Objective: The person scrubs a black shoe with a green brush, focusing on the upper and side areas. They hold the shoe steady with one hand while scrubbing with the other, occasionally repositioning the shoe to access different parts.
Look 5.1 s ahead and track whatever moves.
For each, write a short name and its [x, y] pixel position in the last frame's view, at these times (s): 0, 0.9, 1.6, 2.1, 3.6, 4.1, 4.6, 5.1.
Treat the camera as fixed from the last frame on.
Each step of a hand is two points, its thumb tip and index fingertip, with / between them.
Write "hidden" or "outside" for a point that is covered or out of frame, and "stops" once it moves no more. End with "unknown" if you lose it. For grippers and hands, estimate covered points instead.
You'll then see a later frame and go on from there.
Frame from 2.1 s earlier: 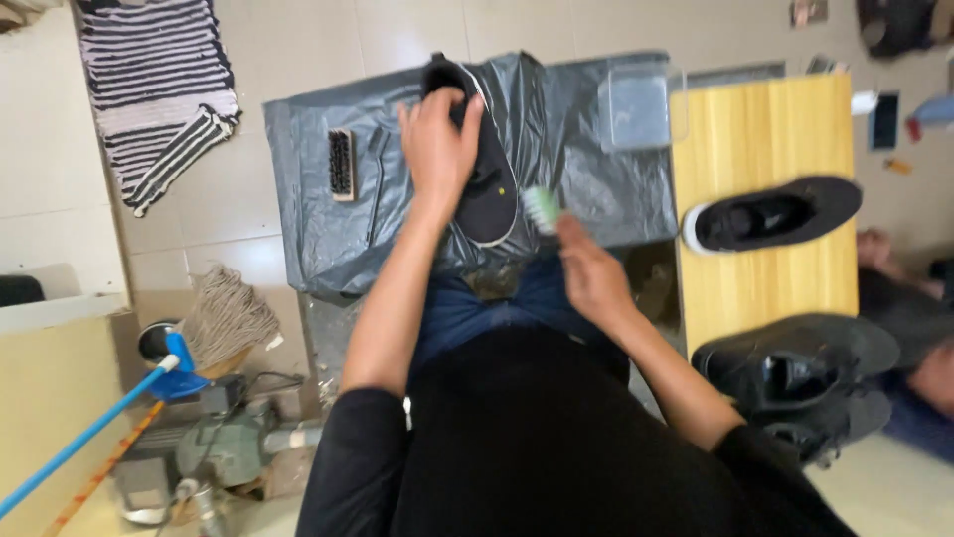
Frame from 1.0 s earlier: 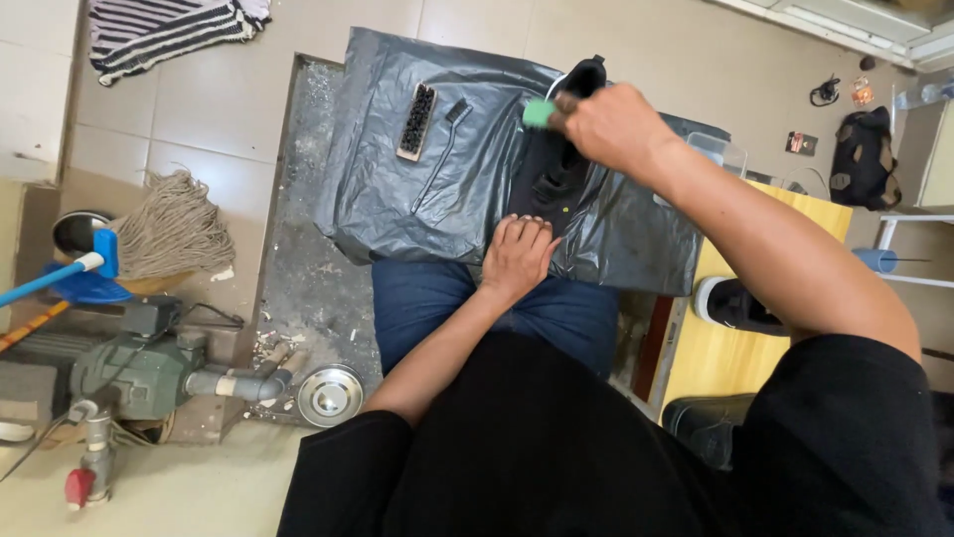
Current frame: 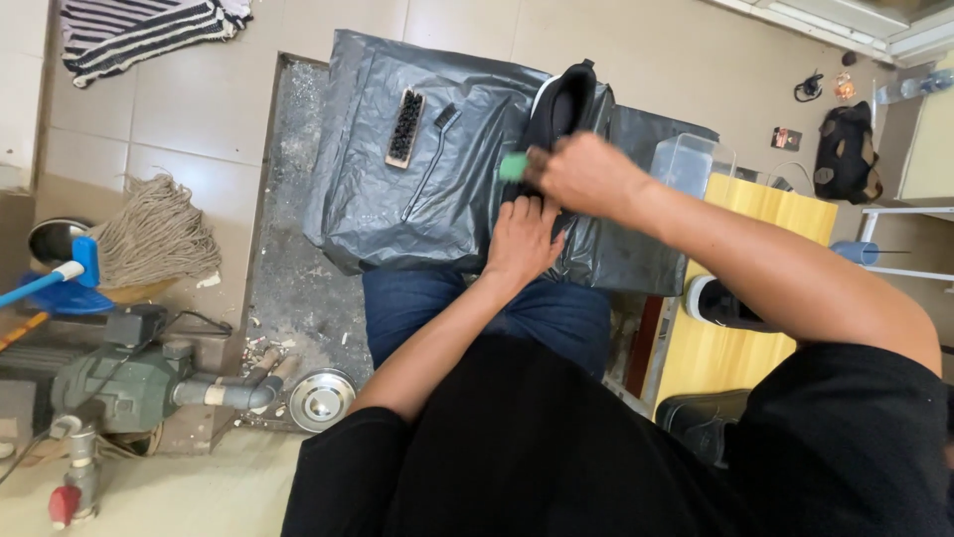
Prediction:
green scrub brush: [522, 169] [540, 83] [518, 175] [510, 167] [555, 71] [569, 59] stops
right hand: [551, 180]/[543, 181] [569, 99]/[562, 95] [542, 184]/[538, 189] [544, 167]/[533, 170] [577, 92]/[574, 85] [595, 82]/[591, 79] [603, 76]/[600, 78] [593, 78]/[597, 86]

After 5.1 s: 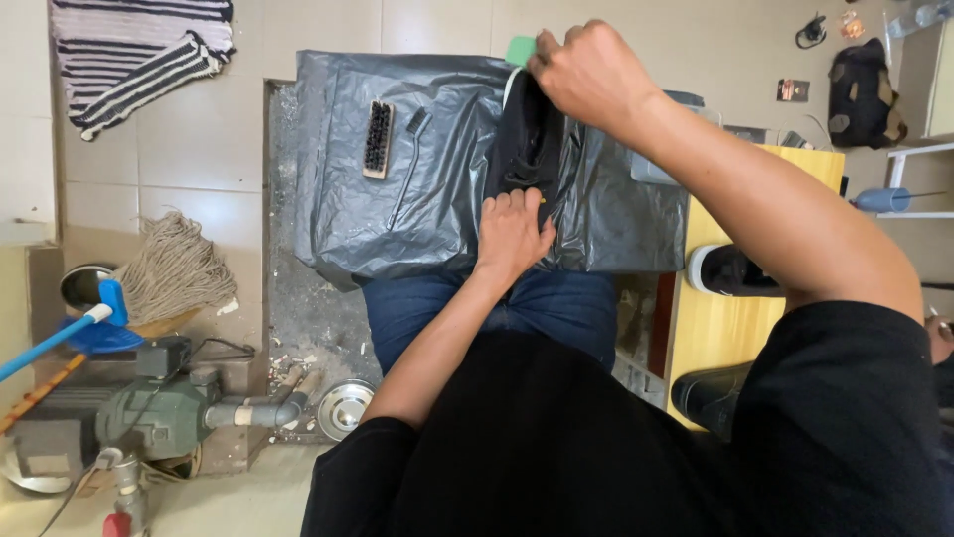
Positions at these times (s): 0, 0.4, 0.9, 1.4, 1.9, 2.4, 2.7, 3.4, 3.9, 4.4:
green scrub brush: [529, 52] [510, 118] [510, 126] [504, 200] [498, 207] [493, 216] [531, 82] [517, 150] [582, 134] [533, 216]
left hand: [549, 220]/[531, 204] [548, 220]/[531, 206] [548, 221]/[531, 208] [531, 276]/[526, 235] [536, 285]/[522, 234] [535, 272]/[524, 226] [533, 266]/[518, 226] [536, 258]/[516, 222] [508, 248]/[502, 225] [538, 185]/[539, 127]
right hand: [552, 66]/[559, 73] [541, 132]/[561, 133] [537, 137]/[560, 143] [534, 211]/[527, 211] [521, 225]/[519, 221] [524, 223]/[511, 223] [559, 101]/[544, 88] [552, 153]/[535, 155] [618, 162]/[604, 145] [561, 233]/[543, 217]

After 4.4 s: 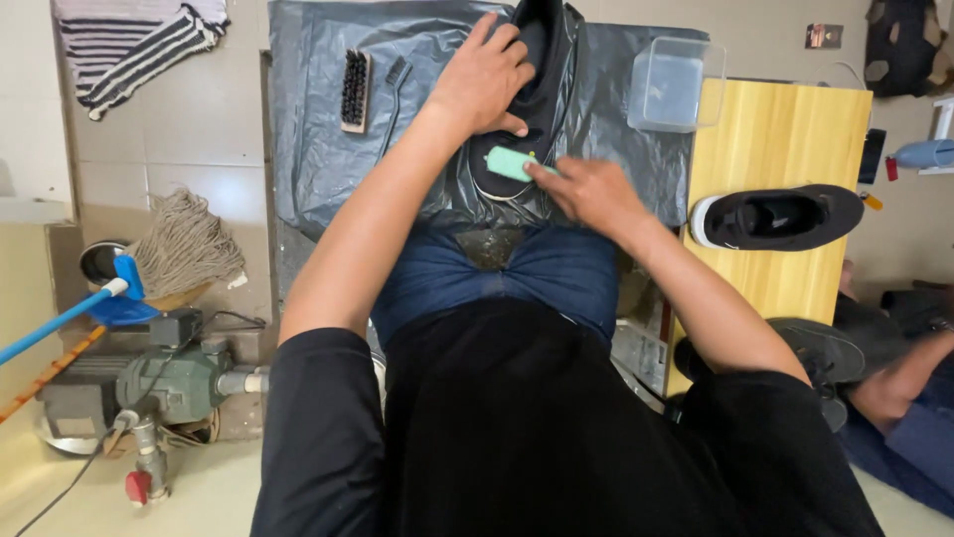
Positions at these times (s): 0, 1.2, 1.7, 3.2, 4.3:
green scrub brush: [519, 166] [520, 158] [519, 153] [499, 155] [500, 190]
left hand: [525, 135]/[524, 70] [521, 144]/[520, 94] stops
right hand: [549, 183]/[528, 167] [556, 176]/[531, 158] [557, 171]/[530, 155] [530, 180]/[504, 156] [546, 201]/[511, 191]

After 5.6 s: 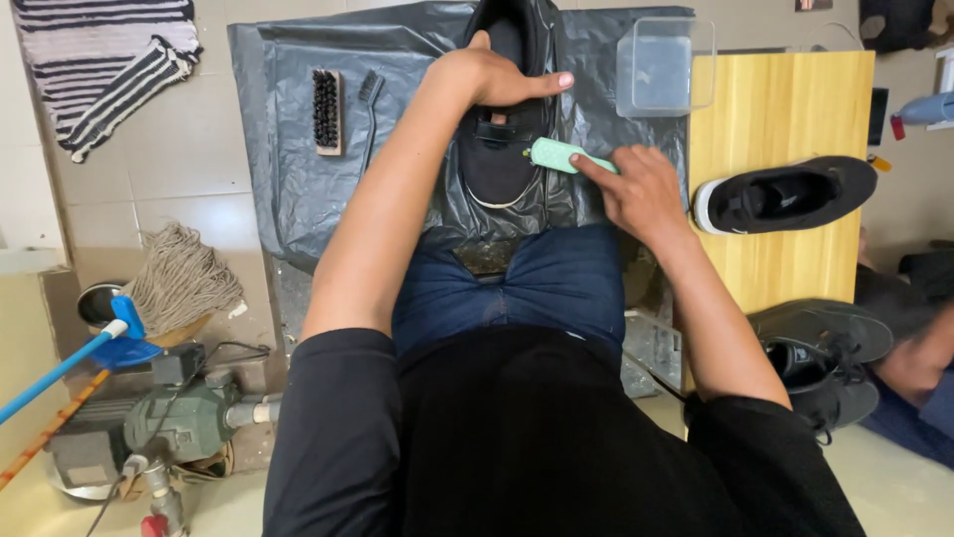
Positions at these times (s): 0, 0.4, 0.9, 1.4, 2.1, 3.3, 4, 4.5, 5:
green scrub brush: [563, 157] [521, 143] [509, 142] [493, 120] [546, 106] [523, 39] [519, 107] [526, 109] [534, 94]
left hand: [576, 79]/[494, 129] [577, 92]/[492, 130] [578, 90]/[492, 133] [576, 39]/[505, 106] [569, 45]/[509, 59] [496, 93]/[486, 96] [484, 99]/[485, 106] [491, 80]/[489, 106] [490, 81]/[489, 104]
right hand: [606, 170]/[574, 156] [580, 154]/[530, 139] [569, 149]/[516, 139] [541, 123]/[502, 117] [585, 123]/[557, 108] [528, 94]/[524, 51] [529, 161]/[521, 120] [530, 160]/[528, 117] [541, 141]/[541, 99]

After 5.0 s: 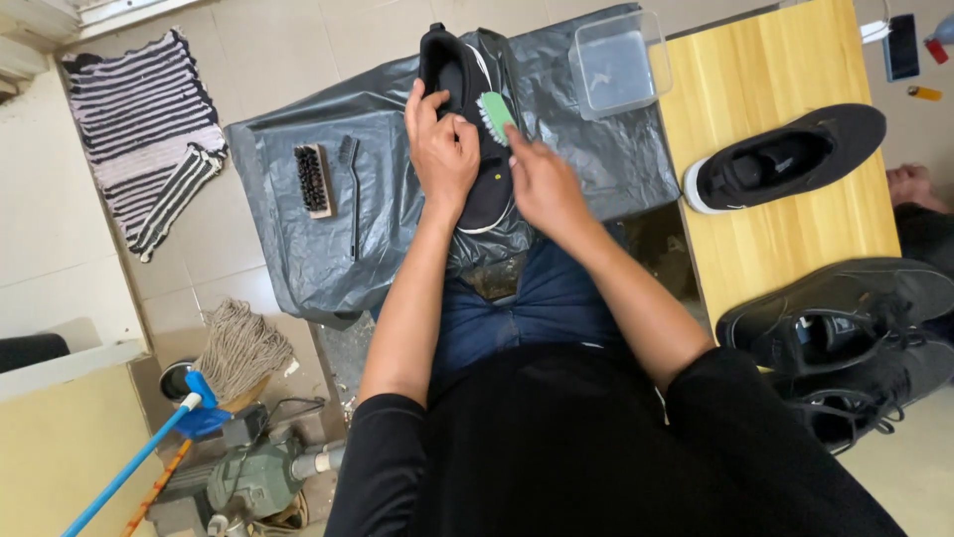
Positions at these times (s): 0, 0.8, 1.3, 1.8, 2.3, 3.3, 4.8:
green scrub brush: [499, 121] [450, 200] [501, 169] [473, 188] [427, 97] [451, 12] [500, 50]
left hand: [454, 120]/[460, 139] [515, 252]/[503, 220] [527, 256]/[504, 221] [534, 249]/[502, 209] [539, 231]/[494, 185] [523, 195]/[500, 187] [522, 193]/[497, 191]
right hand: [516, 162]/[507, 123] [475, 210]/[461, 204] [534, 179]/[517, 175] [516, 198]/[490, 196] [457, 90]/[438, 90] [499, 9]/[456, 9] [557, 33]/[508, 43]

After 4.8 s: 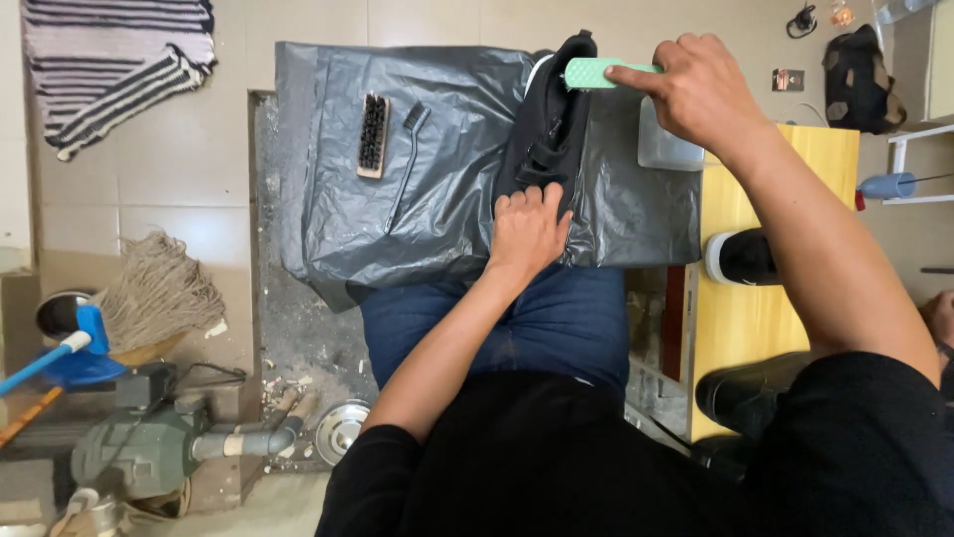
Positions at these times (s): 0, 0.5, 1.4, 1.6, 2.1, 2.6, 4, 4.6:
green scrub brush: [601, 73] [581, 89] [565, 86] [588, 65] [571, 75] [547, 93] [568, 53] [563, 83]
right hand: [659, 77]/[612, 69] [630, 98]/[596, 83] [609, 92]/[570, 83] [648, 66]/[595, 61] [608, 85]/[581, 68] [588, 103]/[554, 89] [627, 79]/[582, 52] [606, 105]/[576, 84]

